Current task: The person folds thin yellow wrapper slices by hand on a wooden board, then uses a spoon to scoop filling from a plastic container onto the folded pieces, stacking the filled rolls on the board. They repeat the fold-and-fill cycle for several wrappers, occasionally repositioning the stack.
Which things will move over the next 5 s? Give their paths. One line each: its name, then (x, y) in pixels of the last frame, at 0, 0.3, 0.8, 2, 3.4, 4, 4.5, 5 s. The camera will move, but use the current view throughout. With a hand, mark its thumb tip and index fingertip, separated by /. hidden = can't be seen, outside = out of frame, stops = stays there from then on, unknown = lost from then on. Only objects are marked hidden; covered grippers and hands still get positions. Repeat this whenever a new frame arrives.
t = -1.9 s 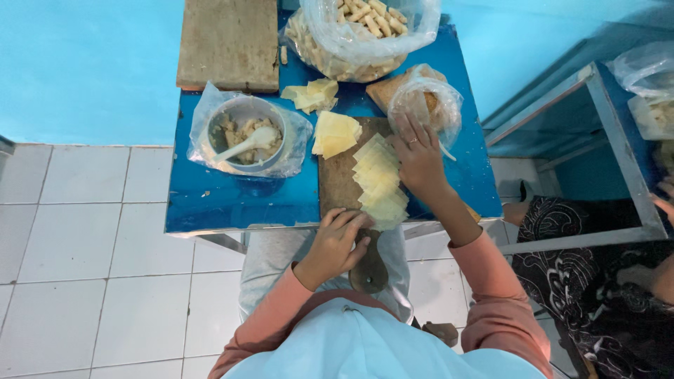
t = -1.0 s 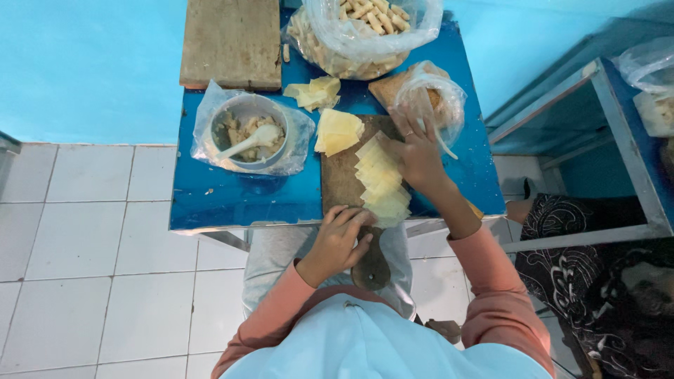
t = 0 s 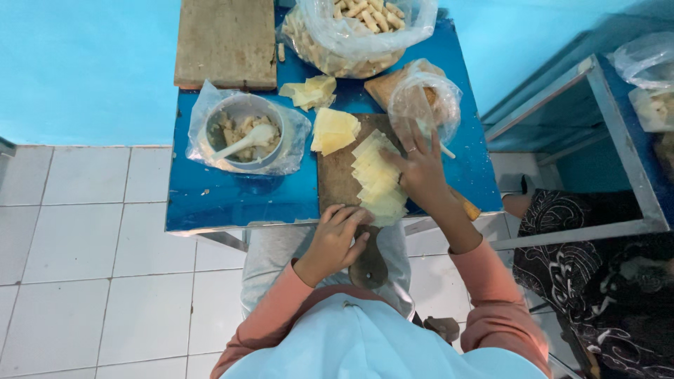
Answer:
white plastic spoon: (440, 144) (440, 144) (440, 144) (444, 113) (403, 196) (383, 215) (445, 111) (445, 115)
left hand: (366, 235)/(367, 215) (365, 236)/(366, 216) (363, 234)/(363, 213) (367, 218)/(374, 195) (356, 216)/(347, 212) (358, 209)/(350, 201) (363, 209)/(356, 202) (365, 210)/(358, 197)
right hand: (408, 163)/(386, 153) (408, 168)/(386, 156) (402, 189)/(385, 173) (450, 113)/(460, 95) (427, 193)/(437, 170) (403, 239)/(400, 234) (459, 111)/(475, 91) (462, 105)/(472, 90)

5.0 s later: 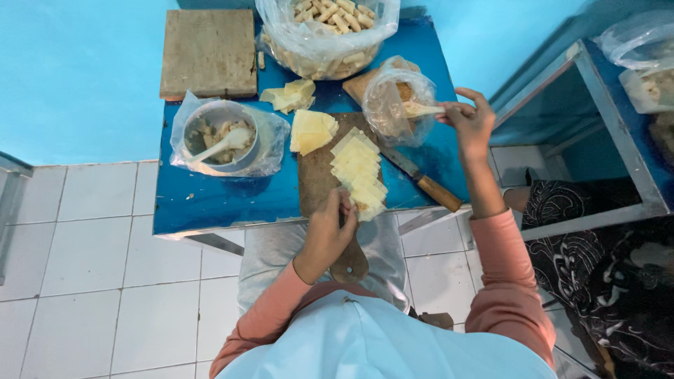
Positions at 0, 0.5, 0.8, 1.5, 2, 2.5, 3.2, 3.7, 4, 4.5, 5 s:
white plastic spoon: (430, 109) (404, 179) (376, 202) (441, 124) (418, 116) stops
left hand: (355, 208)/(347, 196) (352, 207)/(346, 191) (352, 206)/(344, 189) (355, 204)/(348, 194) (356, 212)/(353, 203) (361, 212)/(357, 201) (362, 212)/(358, 197) (359, 212)/(362, 192) (358, 213)/(360, 192) (364, 222)/(362, 194) (357, 208)/(359, 186)
right hand: (447, 98)/(456, 83) (434, 176)/(442, 157) (405, 216)/(408, 206) (457, 136)/(471, 123) (376, 214)/(390, 182) (376, 209)/(385, 189) (367, 213)/(371, 192) (371, 214)/(377, 185) (372, 220)/(377, 190) (374, 212)/(379, 194) (368, 209)/(370, 181)

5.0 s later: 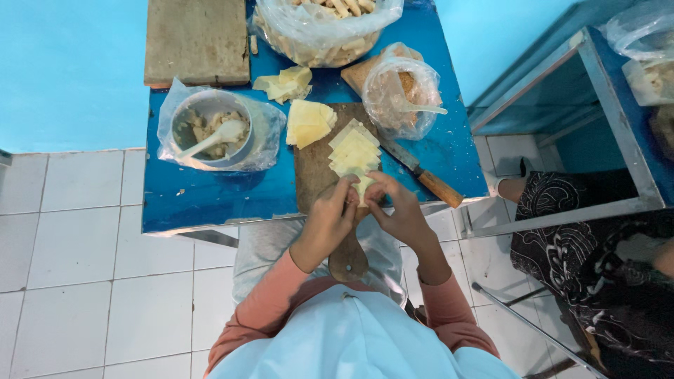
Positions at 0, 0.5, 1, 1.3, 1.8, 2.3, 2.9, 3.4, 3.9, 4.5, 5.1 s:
white plastic spoon: (420, 107) (420, 107) (420, 107) (420, 107) (420, 107) (420, 107) (420, 107) (420, 107) (416, 102) (445, 106) (388, 182)
thin yellow wrapper: (361, 201) (360, 201) (361, 197) (360, 191) (357, 185) (366, 180) (388, 57) hidden hidden hidden hidden
left hand: (355, 201)/(357, 179) (352, 205)/(357, 189) (353, 195)/(355, 191) (352, 196)/(354, 189) (351, 187)/(352, 167) (360, 188)/(347, 158) (341, 182)/(326, 154) (341, 185)/(330, 160) (344, 190)/(336, 167) (352, 200)/(339, 184) (347, 197)/(341, 181)
right hand: (366, 202)/(368, 174) (366, 200)/(364, 169) (366, 194)/(370, 185) (363, 196)/(368, 186) (364, 190)/(367, 180) (376, 184)/(388, 151) (410, 72)/(427, 9) (432, 109)/(449, 70) (423, 99)/(420, 78) (477, 102)/(485, 87) (420, 178)/(422, 163)

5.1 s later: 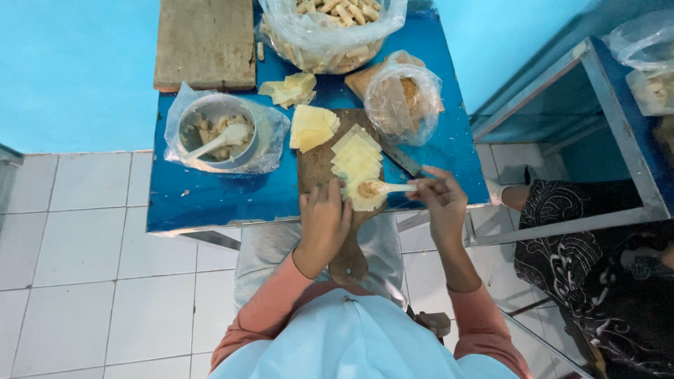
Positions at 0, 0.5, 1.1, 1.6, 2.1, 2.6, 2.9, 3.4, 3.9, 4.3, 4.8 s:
white plastic spoon: (390, 187) (381, 191) (381, 194) (385, 188) (420, 109) stops
left hand: (349, 202)/(344, 186) (348, 196)/(343, 183) (349, 196)/(346, 186) (350, 198)/(346, 187) (354, 204)/(350, 188) (355, 201)/(352, 188) (357, 204)/(357, 192) (359, 207)/(363, 194) (360, 210)/(364, 200) (363, 217)/(364, 202) (356, 204)/(362, 196)
right hand: (422, 185)/(425, 169) (417, 201)/(419, 193) (419, 202)/(420, 197) (423, 193)/(430, 182) (445, 125)/(456, 100) (382, 206)/(394, 176) (381, 203)/(391, 179) (371, 203)/(383, 189) (373, 216)/(379, 201) (374, 203)/(381, 178) (372, 202)/(373, 180)

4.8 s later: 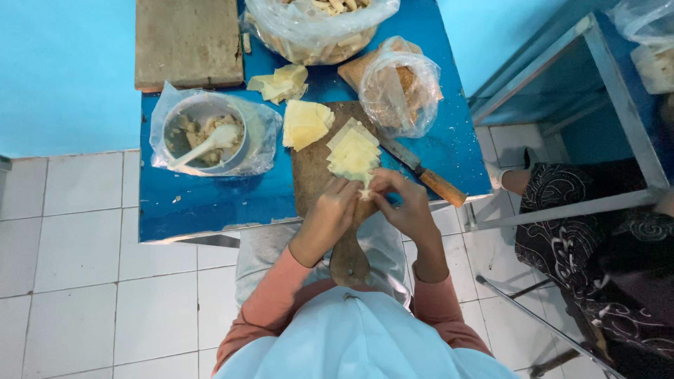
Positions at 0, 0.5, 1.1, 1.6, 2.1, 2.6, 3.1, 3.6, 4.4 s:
thin yellow wrapper: (365, 194) (363, 195) (364, 191) (359, 185) (356, 181) (356, 171) (370, 172) (378, 170) hidden
left hand: (355, 198)/(361, 190) (355, 202)/(359, 193) (353, 194)/(357, 188) (352, 187)/(353, 182) (354, 188)/(352, 182) (351, 179)/(350, 161) (368, 184)/(360, 154) (337, 174)/(325, 146) (339, 173)/(328, 150)
right hand: (371, 194)/(372, 172) (368, 197)/(367, 169) (368, 189)/(364, 161) (363, 192)/(366, 167) (361, 187)/(360, 164) (365, 176)/(363, 151) (377, 181)/(381, 146) (384, 180)/(395, 122) (417, 111)/(428, 74)

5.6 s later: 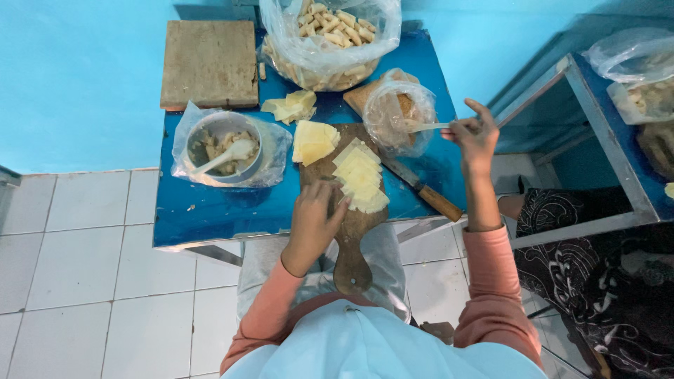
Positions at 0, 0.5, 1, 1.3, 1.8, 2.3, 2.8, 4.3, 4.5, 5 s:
white plastic spoon: (428, 126) (430, 128) (445, 133) (411, 176) (379, 204) (433, 146) (418, 151) stops
left hand: (347, 201)/(340, 187) (350, 211)/(337, 197) (351, 209)/(342, 199) (355, 205)/(346, 195) (352, 199)/(345, 186) (361, 199)/(356, 191) (361, 205)/(363, 196) (360, 206)/(361, 200) (359, 202)/(361, 197) (357, 197)/(360, 195)
right hand: (451, 120)/(467, 95) (456, 120)/(474, 98) (472, 131)/(490, 110) (445, 169)/(456, 145) (398, 228)/(402, 222) (452, 167)/(464, 160) (381, 205)/(397, 174) (373, 206)/(376, 176) (371, 201)/(372, 174) (372, 197)/(368, 178)

